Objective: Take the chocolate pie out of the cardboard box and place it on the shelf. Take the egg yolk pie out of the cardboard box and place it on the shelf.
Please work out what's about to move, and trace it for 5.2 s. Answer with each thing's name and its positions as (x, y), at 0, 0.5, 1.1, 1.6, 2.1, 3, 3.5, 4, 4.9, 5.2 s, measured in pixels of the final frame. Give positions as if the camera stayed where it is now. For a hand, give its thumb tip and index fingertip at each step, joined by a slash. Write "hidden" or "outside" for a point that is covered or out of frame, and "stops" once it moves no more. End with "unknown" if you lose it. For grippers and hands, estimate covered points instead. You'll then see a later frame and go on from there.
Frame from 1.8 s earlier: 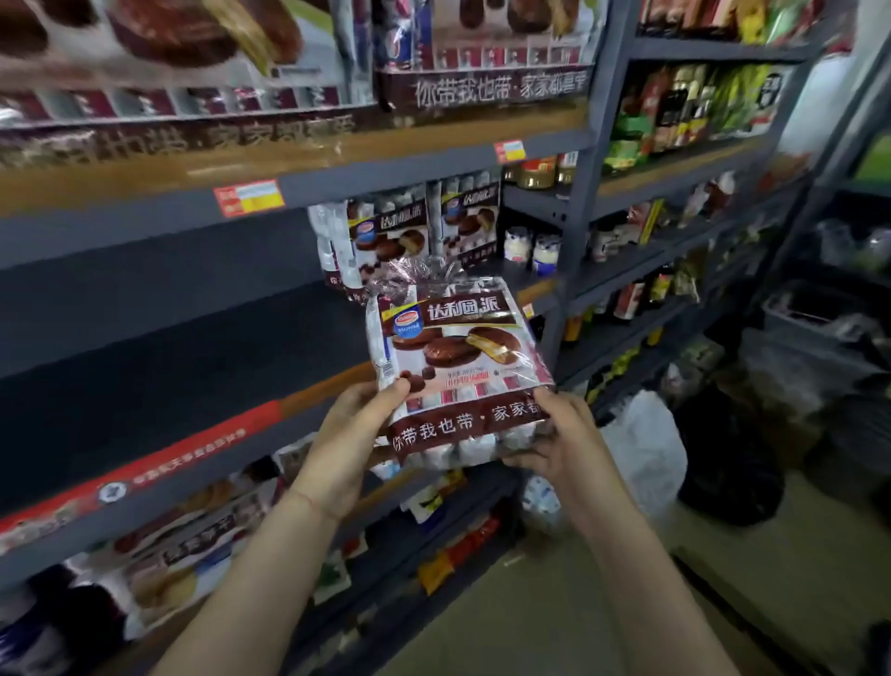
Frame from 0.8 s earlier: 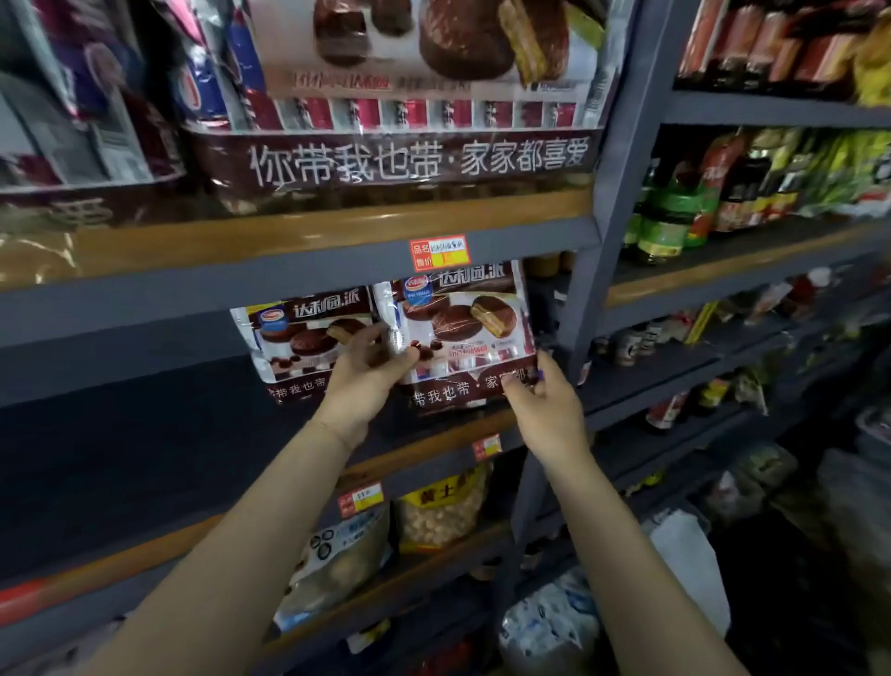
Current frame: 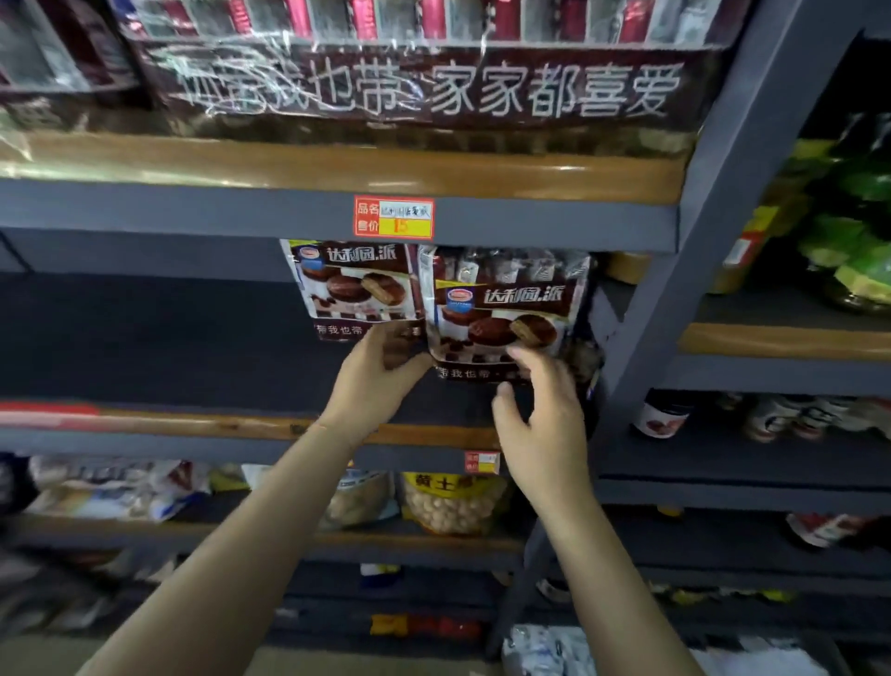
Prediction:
left hand: (430, 353)/(413, 327) (164, 541)/(164, 556) outside outside outside outside outside outside outside outside
right hand: (503, 382)/(509, 342) (235, 552)/(228, 566) outside outside outside outside outside outside outside outside

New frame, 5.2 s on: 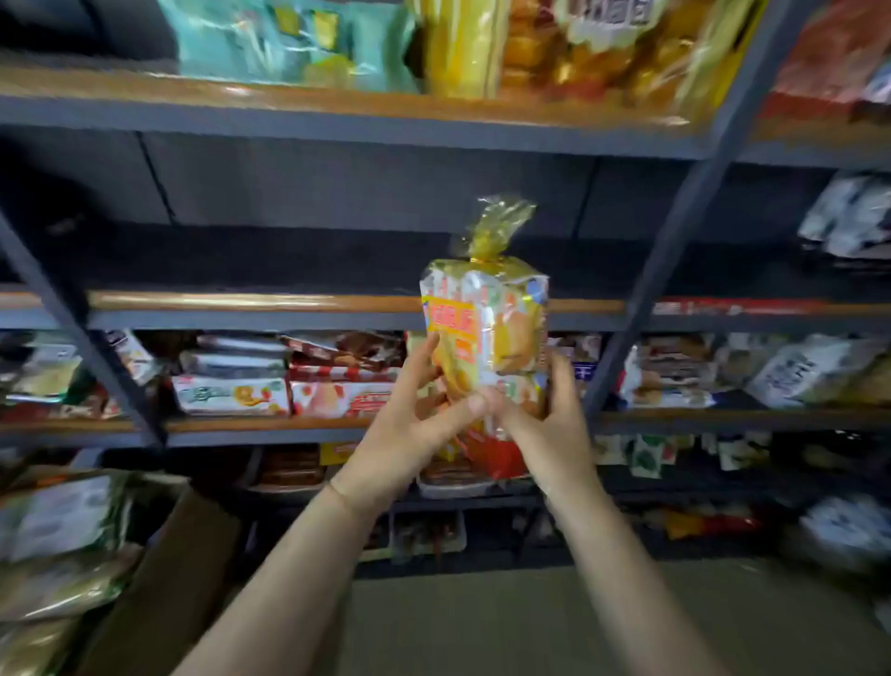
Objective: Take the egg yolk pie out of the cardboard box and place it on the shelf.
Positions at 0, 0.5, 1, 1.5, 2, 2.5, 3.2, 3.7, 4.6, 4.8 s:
yellow and red egg yolk pie bag: (487, 355) (743, 379) outside (858, 248) (795, 235) (795, 227) (806, 218) stops
left hand: (492, 395)/(457, 340) (742, 346)/(732, 363) outside/(853, 299) outside/(844, 247) (834, 246)/(796, 230) (820, 245)/(796, 227) (744, 332)/(759, 332) (382, 556)/(399, 554) outside outside
right hand: (477, 378)/(508, 340) outside outside outside (862, 260)/(853, 246) (849, 249)/(838, 243) (776, 323)/(779, 335) (444, 482)/(449, 503) outside outside

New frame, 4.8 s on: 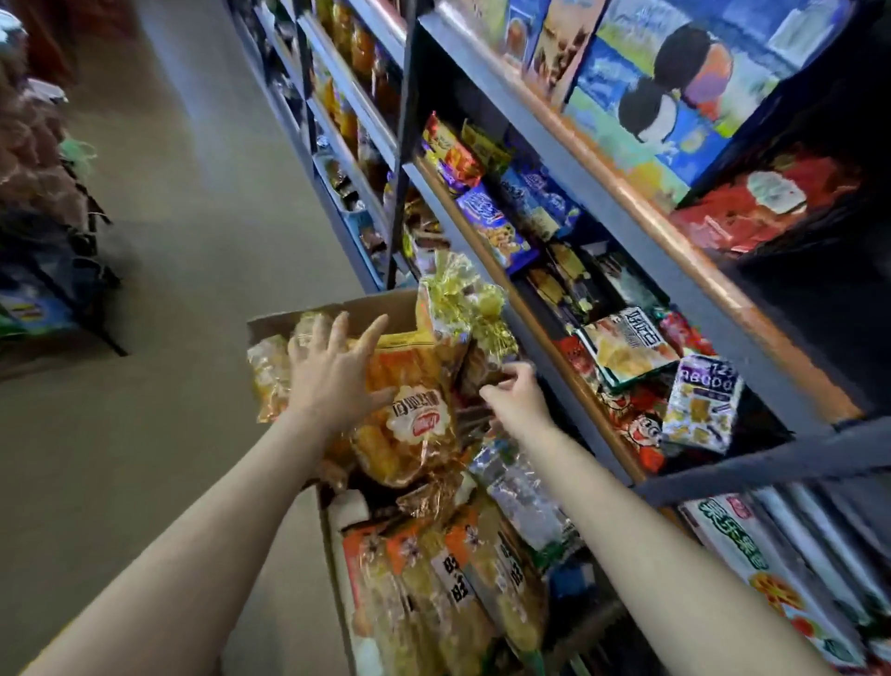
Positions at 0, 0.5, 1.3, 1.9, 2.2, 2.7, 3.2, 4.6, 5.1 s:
yellow and red egg yolk pie bag: (445, 312) (452, 312) (533, 417) outside hidden hidden hidden hidden hidden
left hand: (400, 385)/(380, 313) (385, 399)/(370, 349) (498, 381)/(499, 354) outside unknown
right hand: (482, 389)/(495, 374) (426, 330)/(461, 332) (640, 364)/(599, 368) outside unknown

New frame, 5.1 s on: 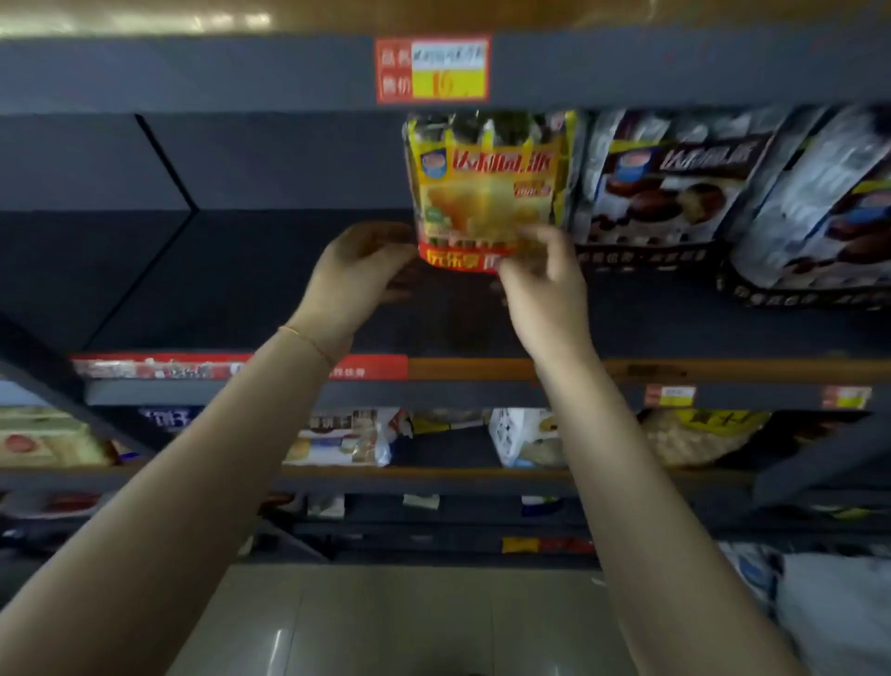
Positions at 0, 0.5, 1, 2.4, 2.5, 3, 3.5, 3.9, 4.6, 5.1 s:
yellow and red egg yolk pie bag: (487, 192) (455, 198) stops
yellow and red egg yolk pie bag: outside outside outside outside outside outside outside outside outside (258, 397)
left hand: (416, 250)/(412, 242) (51, 516)/(43, 533) outside outside outside outside outside outside outside (47, 366)/(174, 369)
right hand: (503, 257)/(509, 229) (112, 485)/(84, 500) outside outside outside outside outside outside outside (202, 452)/(273, 436)

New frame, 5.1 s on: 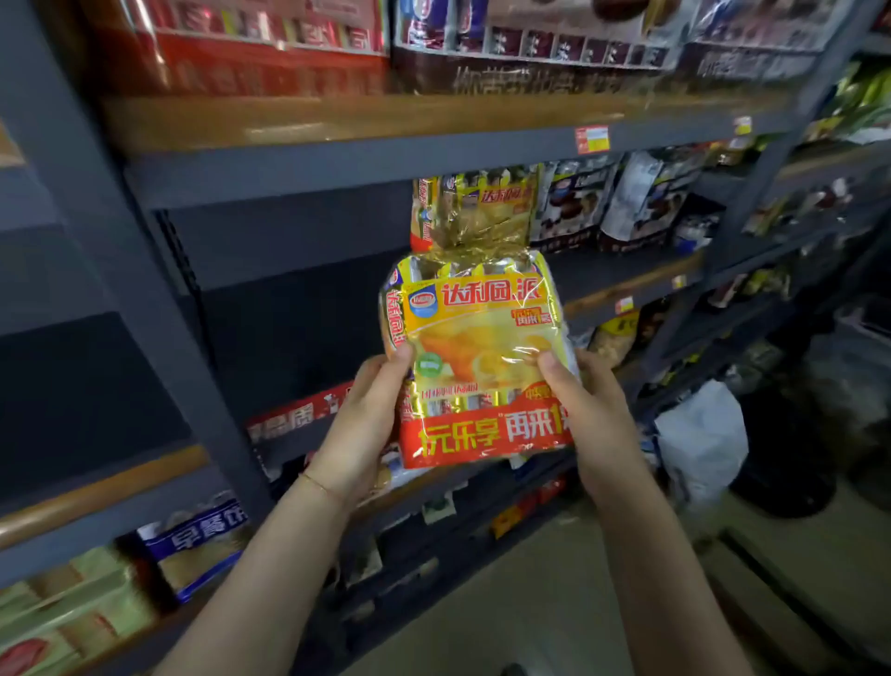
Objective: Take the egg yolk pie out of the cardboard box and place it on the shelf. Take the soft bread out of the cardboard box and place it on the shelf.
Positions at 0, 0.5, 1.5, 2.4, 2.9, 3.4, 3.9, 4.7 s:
yellow and red egg yolk pie bag: (480, 355) (522, 250) (505, 240) hidden hidden hidden hidden hidden
left hand: (416, 347)/(427, 354) (510, 273)/(484, 248) (509, 243)/(470, 225) outside unknown
right hand: (542, 354)/(545, 348) (581, 240)/(579, 243) (559, 240)/(559, 243) outside unknown

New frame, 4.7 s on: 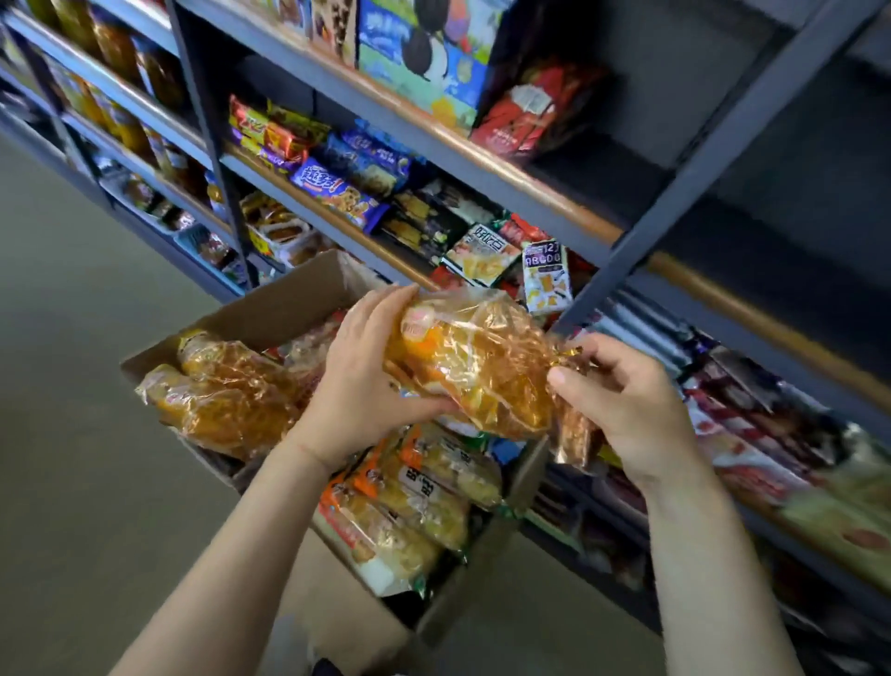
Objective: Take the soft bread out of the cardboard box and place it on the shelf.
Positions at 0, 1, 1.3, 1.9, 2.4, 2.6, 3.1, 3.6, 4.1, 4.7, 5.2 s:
golden soft bread bag: (466, 360) outside outside outside outside outside outside outside outside hidden hidden
left hand: (457, 400)/(416, 286) outside outside outside outside outside outside outside outside (724, 660)/(738, 669) (466, 525)/(464, 532)
right hand: (543, 376)/(542, 362) outside outside outside outside outside outside outside outside (811, 668)/outside (530, 484)/(521, 491)

